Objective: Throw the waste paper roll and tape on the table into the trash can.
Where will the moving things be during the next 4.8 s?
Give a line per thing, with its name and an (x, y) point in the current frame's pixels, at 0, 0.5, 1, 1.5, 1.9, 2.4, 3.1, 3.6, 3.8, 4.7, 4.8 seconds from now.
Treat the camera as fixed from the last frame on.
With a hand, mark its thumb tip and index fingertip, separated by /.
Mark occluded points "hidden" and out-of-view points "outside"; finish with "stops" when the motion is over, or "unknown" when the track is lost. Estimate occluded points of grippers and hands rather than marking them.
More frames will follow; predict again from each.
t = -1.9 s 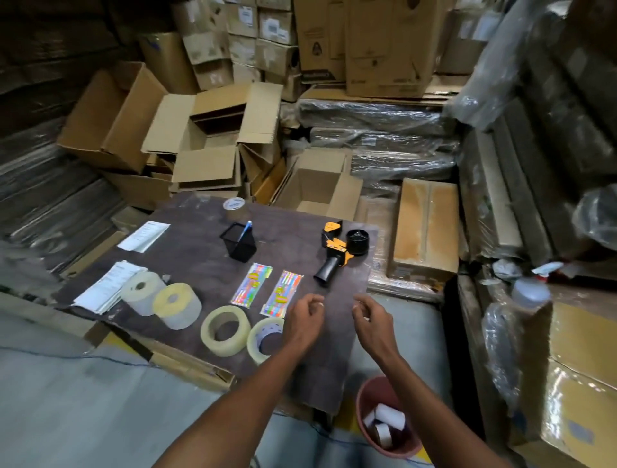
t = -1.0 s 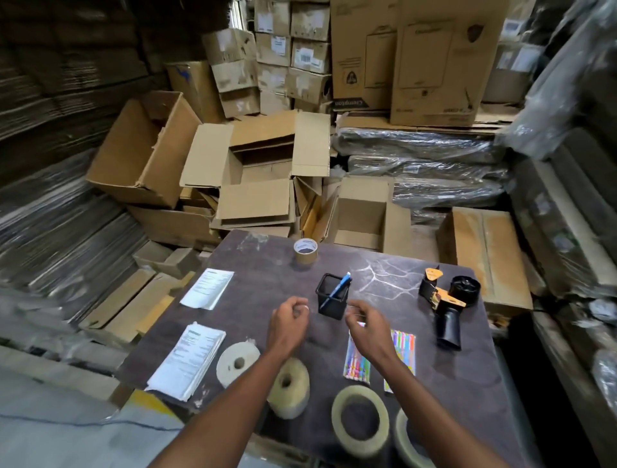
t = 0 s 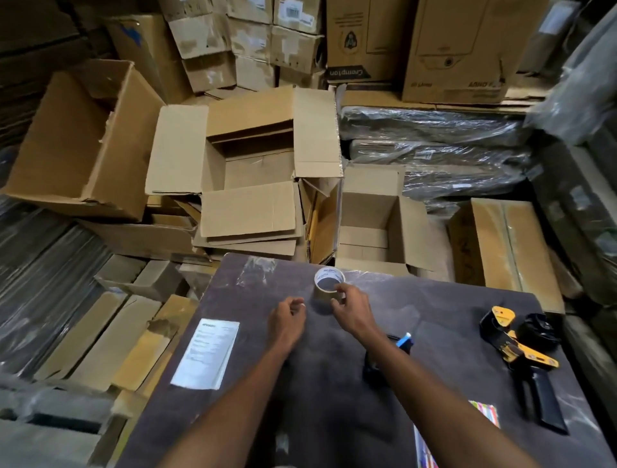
nearly empty brown tape roll: (329, 284) (330, 284) (325, 283) (331, 310) (382, 359) outside outside outside outside outside outside
left hand: (302, 306)/(303, 302) (307, 288)/(307, 283) (287, 296)/(291, 293) (296, 331)/(300, 328) (331, 363)/(338, 360) outside outside outside outside stops
right hand: (334, 302)/(334, 289) (321, 297)/(339, 273) (319, 294)/(327, 289) (327, 328)/(334, 327) (388, 394)/(394, 389) outside outside outside outside outside outside

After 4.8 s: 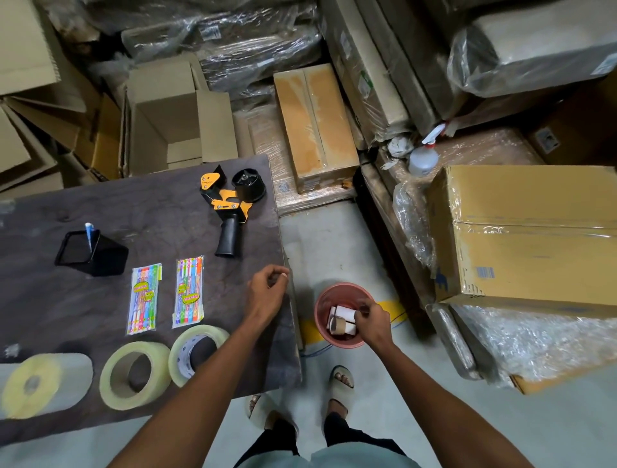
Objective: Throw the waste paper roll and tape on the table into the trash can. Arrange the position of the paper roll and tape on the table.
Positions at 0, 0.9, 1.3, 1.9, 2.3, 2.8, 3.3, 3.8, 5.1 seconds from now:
left hand: (284, 275)/(291, 273) (208, 313)/(215, 310) (97, 367)/(109, 359) (37, 377)/(48, 372) (42, 337)/(51, 333) (51, 305)/(57, 302) (50, 303)/(57, 302) (33, 316)/(42, 315) outside
right hand: (361, 316)/(358, 305) (261, 311)/(260, 305) (168, 355)/(163, 349) (105, 366)/(98, 361) (110, 324)/(104, 318) (119, 304)/(112, 300) (115, 317)/(131, 303) (93, 317)/(109, 306) outside/(17, 378)

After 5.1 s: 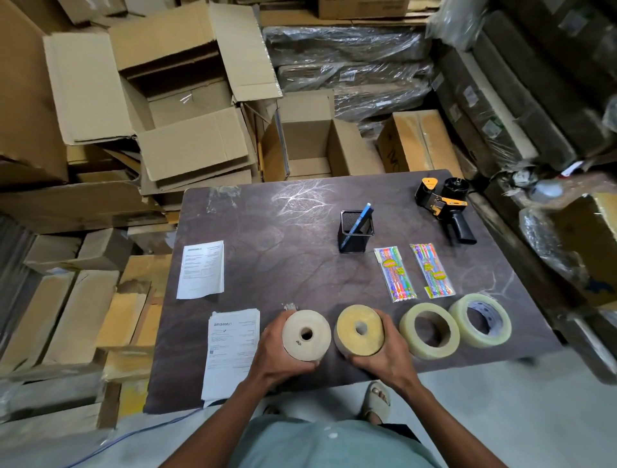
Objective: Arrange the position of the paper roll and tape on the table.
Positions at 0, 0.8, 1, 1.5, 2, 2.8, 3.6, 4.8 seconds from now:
white paper label roll: (307, 336) (237, 258) (222, 235) (201, 198) stops
yellow paper label roll: (360, 331) (301, 256) (279, 230) (249, 194) (247, 185) (247, 186) (250, 193) (245, 191)
left hand: (318, 364)/(301, 316) (250, 275)/(223, 239) (233, 248)/(206, 216) (212, 204)/(185, 182) (214, 198)/(191, 180) (215, 198)/(190, 180) (215, 215)/(181, 198) (265, 250)/(268, 246)
right hand: (347, 360)/(367, 316) (282, 280)/(305, 239) (261, 249)/(283, 212) (232, 207)/(253, 179) (232, 198)/(251, 173) (230, 195)/(252, 171) (246, 215)/(259, 191) (292, 244)/(292, 242)

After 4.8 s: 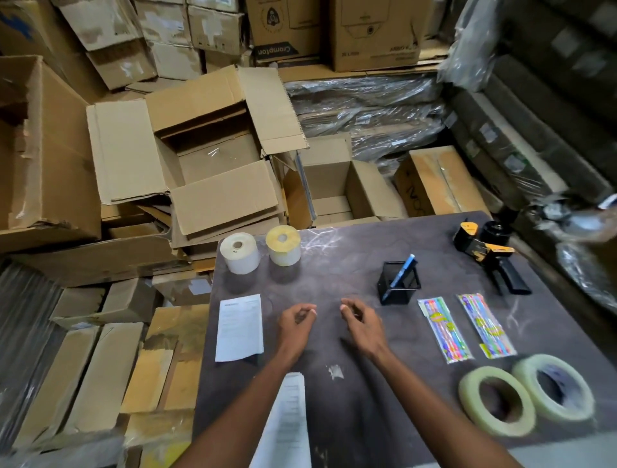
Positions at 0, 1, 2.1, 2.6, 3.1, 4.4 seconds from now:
clear tape roll with brown core: (497, 400) (497, 400) (517, 411) (497, 390) (414, 355) (343, 247)
clear tape roll with white printed core: (553, 387) (553, 387) (564, 394) (566, 372) (507, 337) (386, 222)
left hand: (316, 315)/(320, 311) (496, 394)/(496, 382) (556, 452)/(502, 385) (532, 425)/(482, 371) (449, 380)/(395, 342) (365, 252)/(327, 244)
right hand: (345, 309)/(343, 304) (511, 364)/(507, 355) (566, 433)/(579, 369) (565, 407)/(579, 346) (510, 377)/(513, 312) (387, 243)/(389, 208)

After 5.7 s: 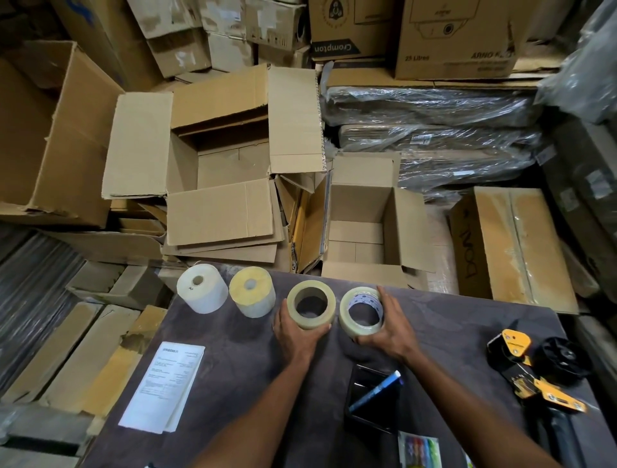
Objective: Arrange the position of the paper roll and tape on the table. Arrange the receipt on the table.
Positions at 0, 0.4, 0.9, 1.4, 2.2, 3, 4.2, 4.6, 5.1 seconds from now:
left hand: (332, 324)/(288, 303) (330, 323)/(286, 302) (328, 324)/(280, 303) (319, 353)/(289, 331) outside outside outside outside outside
right hand: (354, 341)/(379, 287) (353, 340)/(380, 288) (354, 338)/(381, 286) (374, 350)/(402, 304) outside outside outside outside outside

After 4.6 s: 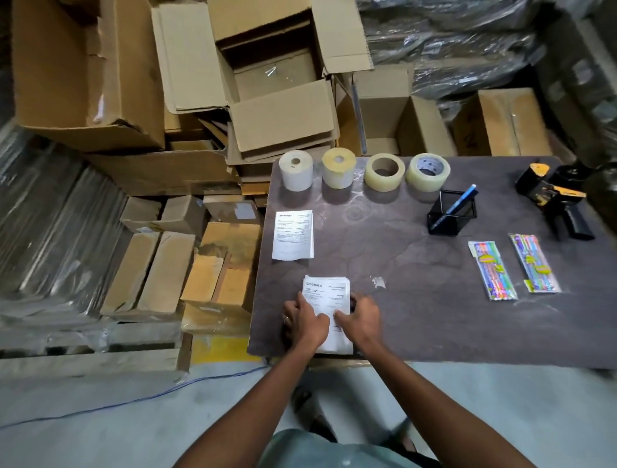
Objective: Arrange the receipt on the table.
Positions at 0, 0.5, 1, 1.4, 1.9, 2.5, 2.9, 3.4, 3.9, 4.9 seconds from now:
thick stack of receipts: (327, 314) (329, 313) (332, 312) (334, 311) (331, 312) (328, 312) (329, 293) (342, 269) (335, 287) (334, 286)
left hand: (325, 316)/(300, 294) (326, 319)/(309, 293) (317, 316)/(311, 291) (326, 313)/(314, 290) (324, 302)/(316, 287) (318, 302)/(313, 289) (319, 284)/(311, 267) (329, 283)/(319, 263) (327, 275)/(335, 269) (320, 277)/(320, 270)
right hand: (334, 313)/(341, 304) (334, 315)/(344, 304) (338, 313)/(347, 302) (336, 312)/(347, 301) (336, 312)/(348, 302) (335, 311)/(347, 302) (341, 297)/(347, 282) (352, 284)/(353, 272) (349, 279)/(353, 272) (362, 276)/(363, 272)

